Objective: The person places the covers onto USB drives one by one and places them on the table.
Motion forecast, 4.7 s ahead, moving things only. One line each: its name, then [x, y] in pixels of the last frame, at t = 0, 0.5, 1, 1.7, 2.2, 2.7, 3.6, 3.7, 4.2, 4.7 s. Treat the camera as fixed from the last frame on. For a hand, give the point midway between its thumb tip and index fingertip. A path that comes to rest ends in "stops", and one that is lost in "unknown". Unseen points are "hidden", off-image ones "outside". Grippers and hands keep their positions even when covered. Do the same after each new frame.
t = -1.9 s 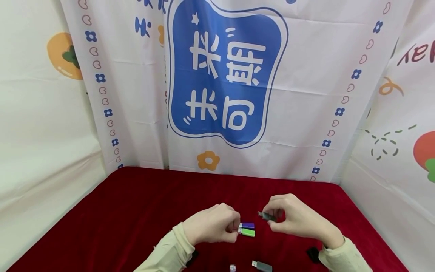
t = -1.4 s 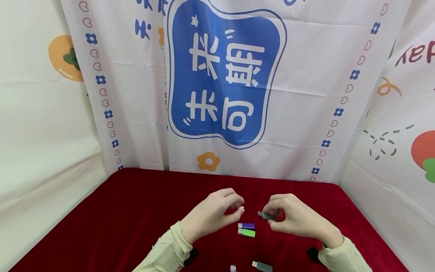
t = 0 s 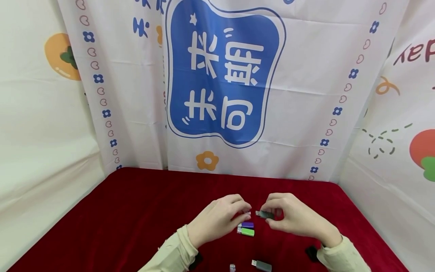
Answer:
gray USB drive: [265, 215] [264, 216] [264, 216] [263, 218] [262, 220] [261, 221] [259, 217] [259, 217] [257, 220] [253, 227]
clear USB cap: [247, 213] [248, 214] [250, 215] [250, 218] [249, 219] [252, 220] [250, 215] [250, 215] [248, 218] [245, 226]
left hand: [244, 215] [245, 216] [246, 217] [246, 220] [245, 220] [246, 223] [244, 219] [243, 219] [242, 222] [230, 211]
right hand: [258, 219] [257, 218] [257, 220] [254, 221] [253, 222] [252, 223] [250, 221] [249, 220] [247, 224] [246, 230]

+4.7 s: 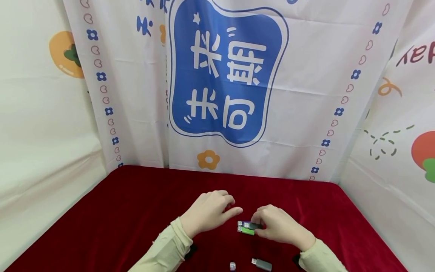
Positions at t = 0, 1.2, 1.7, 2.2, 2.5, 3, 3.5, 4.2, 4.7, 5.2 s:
gray USB drive: [254, 226] [247, 237] stops
clear USB cap: [246, 224] [240, 236] stops
gray USB drive: [262, 264] [262, 264] [262, 264] [262, 264] [261, 265] [260, 266] [266, 244] [272, 215] stops
left hand: [232, 210] [228, 220] [227, 228] [229, 232] [229, 232] [229, 233] [227, 233] [224, 239] [227, 247] [228, 259]
right hand: [247, 229] [243, 239] [254, 241] [261, 259] [260, 265] [257, 268] [262, 248] [266, 220] stops

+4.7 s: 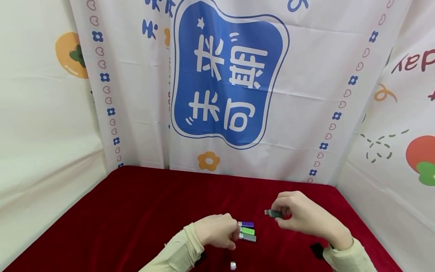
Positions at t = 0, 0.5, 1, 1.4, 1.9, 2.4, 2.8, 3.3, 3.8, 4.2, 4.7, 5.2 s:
clear USB cap: [233, 265] [233, 265] hidden hidden hidden hidden hidden hidden hidden [244, 223] [249, 210] [251, 212]
left hand: [229, 246] [230, 258] [230, 263] [230, 264] [229, 266] [228, 267] [228, 266] [228, 255] [235, 239] [240, 225] [246, 213] [248, 215]

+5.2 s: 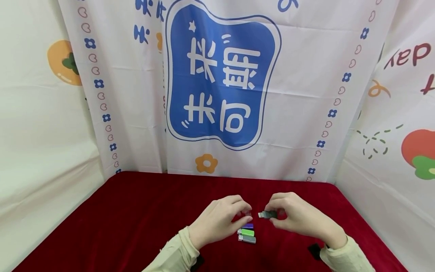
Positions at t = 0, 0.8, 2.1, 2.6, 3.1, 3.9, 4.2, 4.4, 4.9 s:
gray USB drive: [269, 215] [264, 219] [261, 221] [261, 220] [260, 218] [258, 216] [257, 217] [257, 218] [256, 227]
clear USB cap: [248, 214] [250, 218] [251, 221] [251, 219] [251, 218] [249, 216] [249, 215] [248, 217] [247, 227]
left hand: [245, 216] [246, 221] [247, 224] [245, 221] [244, 220] [243, 219] [241, 219] [241, 220] [241, 231]
right hand: [262, 219] [258, 222] [255, 224] [255, 224] [253, 222] [249, 221] [248, 221] [249, 222] [248, 230]

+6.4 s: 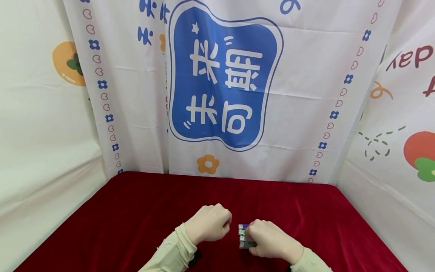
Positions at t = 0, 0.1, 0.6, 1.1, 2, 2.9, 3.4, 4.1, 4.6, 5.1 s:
purple USB drive: hidden hidden hidden hidden hidden [266, 229] [270, 225] [273, 221] stops
left hand: [219, 226] [219, 227] [220, 229] [222, 236] [225, 243] [227, 249] [228, 267] [230, 268] stops
right hand: [245, 246] [245, 246] [246, 245] [251, 251] outside [261, 235] [265, 229] [267, 225] stops

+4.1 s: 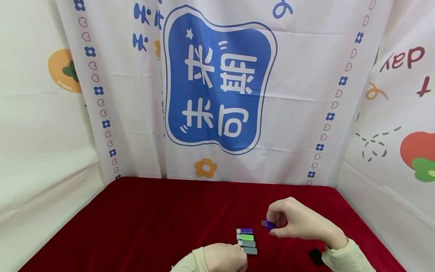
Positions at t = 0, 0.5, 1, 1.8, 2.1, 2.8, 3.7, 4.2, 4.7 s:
left hand: outside outside outside outside outside outside [241, 237] [243, 223] [244, 219]

